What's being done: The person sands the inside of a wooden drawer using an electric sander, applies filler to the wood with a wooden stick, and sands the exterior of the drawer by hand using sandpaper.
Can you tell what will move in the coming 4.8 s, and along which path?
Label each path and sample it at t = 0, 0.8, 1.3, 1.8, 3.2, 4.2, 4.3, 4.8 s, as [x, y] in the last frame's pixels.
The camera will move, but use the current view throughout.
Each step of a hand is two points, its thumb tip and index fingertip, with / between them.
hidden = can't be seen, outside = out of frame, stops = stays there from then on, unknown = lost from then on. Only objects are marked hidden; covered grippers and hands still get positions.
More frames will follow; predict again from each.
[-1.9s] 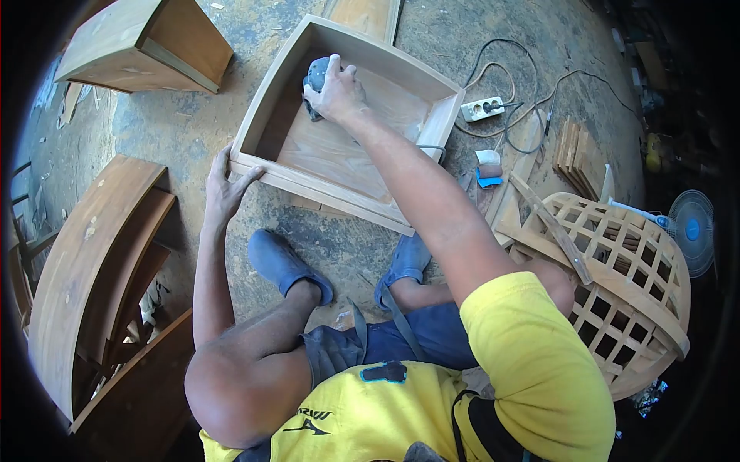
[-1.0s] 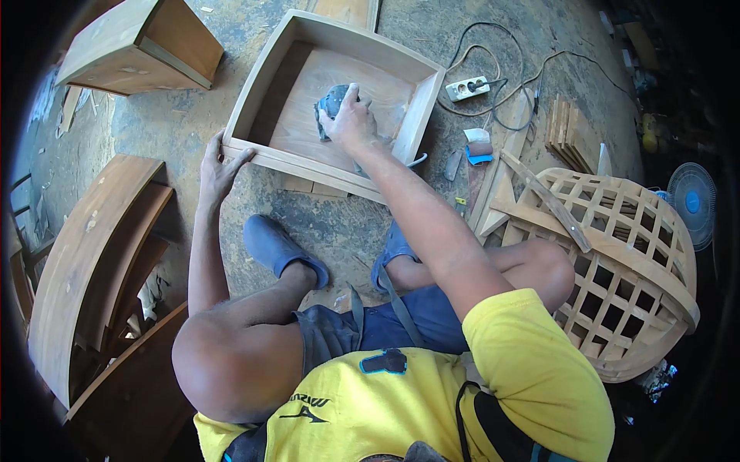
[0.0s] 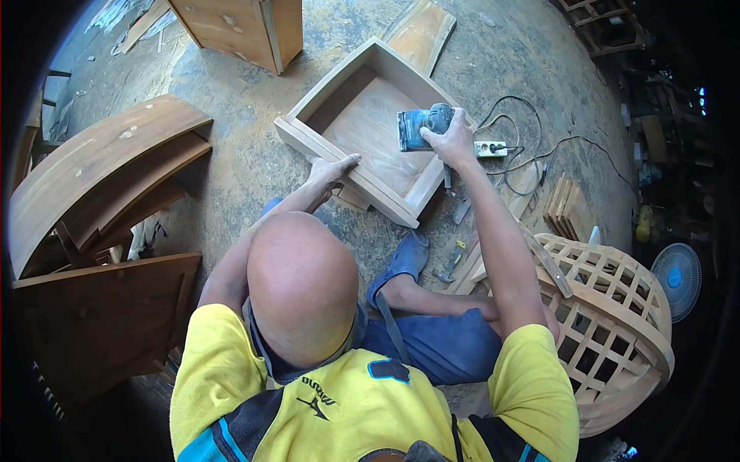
wooden drawer: [370, 127] [358, 126] [386, 120] [445, 151] stops
blue electric sander: [424, 127] [506, 216] [473, 241] [475, 245] [473, 286] [473, 322] stops
flat wooden filler stick: hidden hidden hidden hidden [470, 349] [475, 341] [475, 341] [464, 370]
round gold can lid: hidden hidden hidden hidden [471, 346] [466, 337] [467, 339] [448, 360]
left hand: [360, 158]/[330, 157] [305, 117]/[295, 117] [329, 87]/[322, 74] [367, 160]/[370, 127] [311, 166]/[314, 152] [363, 158]/[382, 140] [362, 162]/[380, 144] [364, 159]/[374, 138]
right hand: [423, 132]/[452, 113] [511, 229]/[530, 204] [472, 263]/[490, 243] [469, 264]/[494, 245] [444, 281]/[469, 266] [457, 335]/[476, 340] [460, 336]/[477, 339] [454, 367]/[452, 366]

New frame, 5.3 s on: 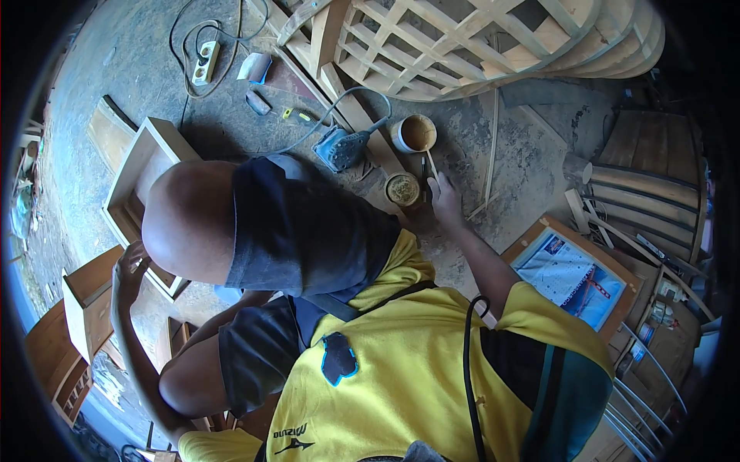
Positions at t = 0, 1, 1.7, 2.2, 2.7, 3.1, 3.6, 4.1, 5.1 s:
wooden drawer: [141, 185] [141, 185] [141, 185] [141, 185] [141, 185] [141, 185] [159, 218] stops
flat wooden filler stick: [432, 167] [428, 134] [441, 145] [431, 144] [452, 155] [328, 72] [119, 198] [140, 186] [142, 189]
right hand: [430, 178]/[434, 171] [430, 137]/[431, 134] [440, 145]/[434, 142] [433, 143]/[427, 137] [446, 147]/[439, 143] [339, 50]/[326, 36] [126, 181]/[129, 178] [148, 178]/[146, 174] [142, 184]/[147, 179]

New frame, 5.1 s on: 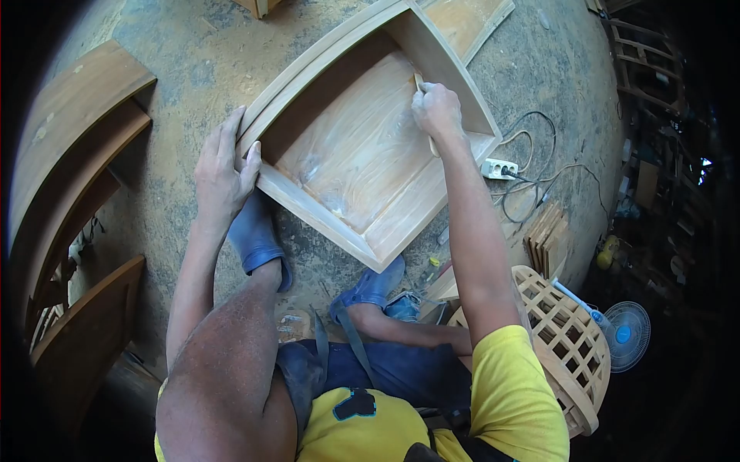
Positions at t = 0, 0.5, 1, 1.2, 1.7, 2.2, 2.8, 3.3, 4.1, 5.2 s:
flat wooden filler stick: [424, 111] [397, 151] [395, 143] [406, 140] [382, 159] [410, 132] [370, 179] [373, 179] [356, 197] [364, 179]
right hand: [420, 94]/[420, 96] [392, 124]/[393, 112] [391, 124]/[397, 111] [399, 120]/[403, 109] [374, 139]/[377, 132] [400, 110]/[402, 102] [364, 152]/[367, 138] [364, 159]/[368, 145] [346, 172]/[349, 158] [355, 156]/[360, 142]

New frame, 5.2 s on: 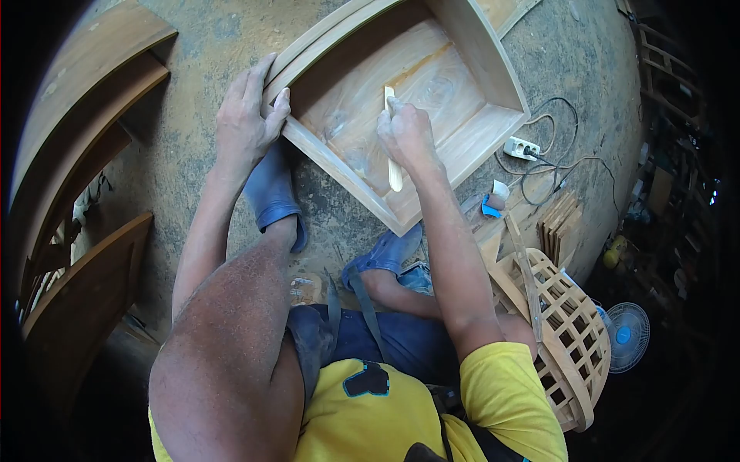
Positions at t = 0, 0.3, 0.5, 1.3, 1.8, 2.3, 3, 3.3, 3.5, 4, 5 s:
wooden drawer: [393, 99] [396, 98] [397, 97] [397, 100] [395, 101] [392, 102] [390, 103] [393, 103] [399, 97] [417, 91] [419, 91]
flat wooden filler stick: [392, 139] [375, 163] [403, 141] [378, 165] [411, 121] [390, 157] [380, 148] [369, 164] [379, 161] [423, 120] [423, 123]
right hand: [386, 114]/[390, 102] [366, 139]/[369, 127] [400, 114]/[403, 107] [373, 134]/[376, 131] [403, 94]/[404, 94] [378, 132]/[382, 116] [374, 122]/[382, 108] [359, 141]/[368, 130] [370, 134]/[376, 119] [421, 95]/[429, 80] [416, 96]/[416, 93]

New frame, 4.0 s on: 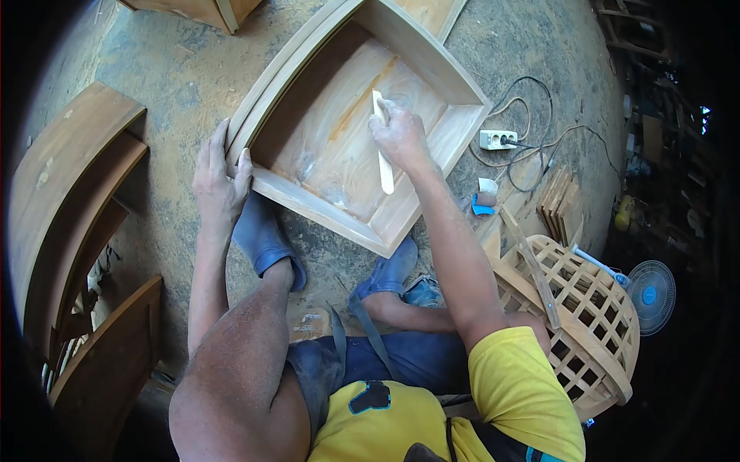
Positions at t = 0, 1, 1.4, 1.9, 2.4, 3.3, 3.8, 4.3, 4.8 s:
wooden drawer: [356, 121] [357, 120] [356, 123] [361, 122] [368, 134] [391, 138] stops
flat wooden filler stick: [383, 142] [384, 144] [367, 146] [354, 185] [502, 161] [452, 328] [423, 351] [411, 337] [437, 343]
round gold can lid: hidden hidden hidden hidden hidden [405, 348] [405, 348] [401, 346] [448, 344]
left hand: [243, 151]/[225, 119] [244, 151]/[226, 119] [242, 151]/[226, 120] [244, 151]/[226, 121] [247, 150]/[224, 123] [187, 135]/[187, 104] [276, 59]/outside [372, 214]/[404, 168] [388, 241]/[421, 193]
right hand: [373, 118]/[380, 101] [370, 120]/[372, 117] [355, 121]/[362, 119] [341, 166]/[345, 154] [513, 177]/[498, 155] [447, 333]/[452, 330] [412, 351]/[420, 352] [403, 343]/[413, 340] [433, 347]/[444, 345]

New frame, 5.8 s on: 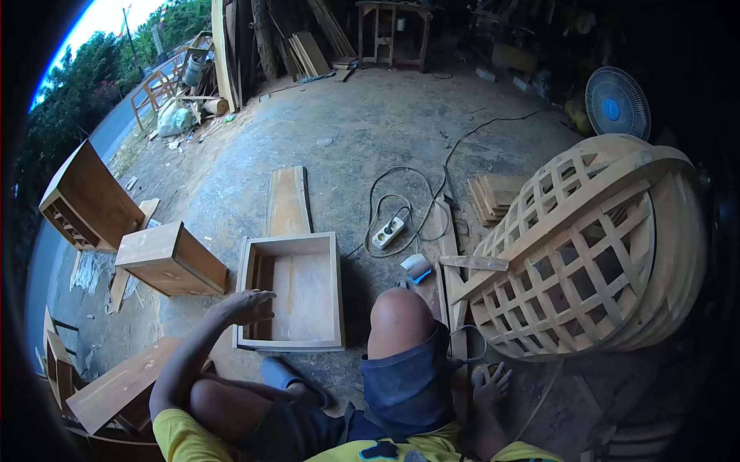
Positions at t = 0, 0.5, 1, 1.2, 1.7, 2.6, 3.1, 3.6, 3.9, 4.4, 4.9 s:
wooden drawer: [290, 291] [290, 291] [290, 291] [290, 291] [293, 294] [287, 294] [289, 294] [291, 294] [284, 276] [276, 217] [280, 230]
grey sandpaper piece: [404, 292] [404, 292] [404, 292] [404, 292] [404, 292] [404, 292] [404, 295] [404, 293] [403, 297] [406, 289] [397, 265]
left hand: [273, 316]/[274, 295] [272, 319]/[272, 298] [269, 341]/[269, 323] [284, 338]/[284, 322] [346, 308]/[328, 290] [344, 318]/[332, 310] [327, 350]/[318, 331] [291, 347]/[283, 339] [285, 295]/[268, 290] [273, 189]/[255, 205] [279, 206]/[260, 213]
right hand: [481, 374]/[504, 363] [483, 365]/[498, 356] [483, 370]/[503, 358] [468, 364]/[488, 349] [403, 312]/[415, 295] [398, 299]/[410, 282] [400, 303]/[413, 288] [399, 304]/[413, 291] [396, 304]/[409, 291] [406, 296]/[410, 291] [400, 266]/[399, 264]

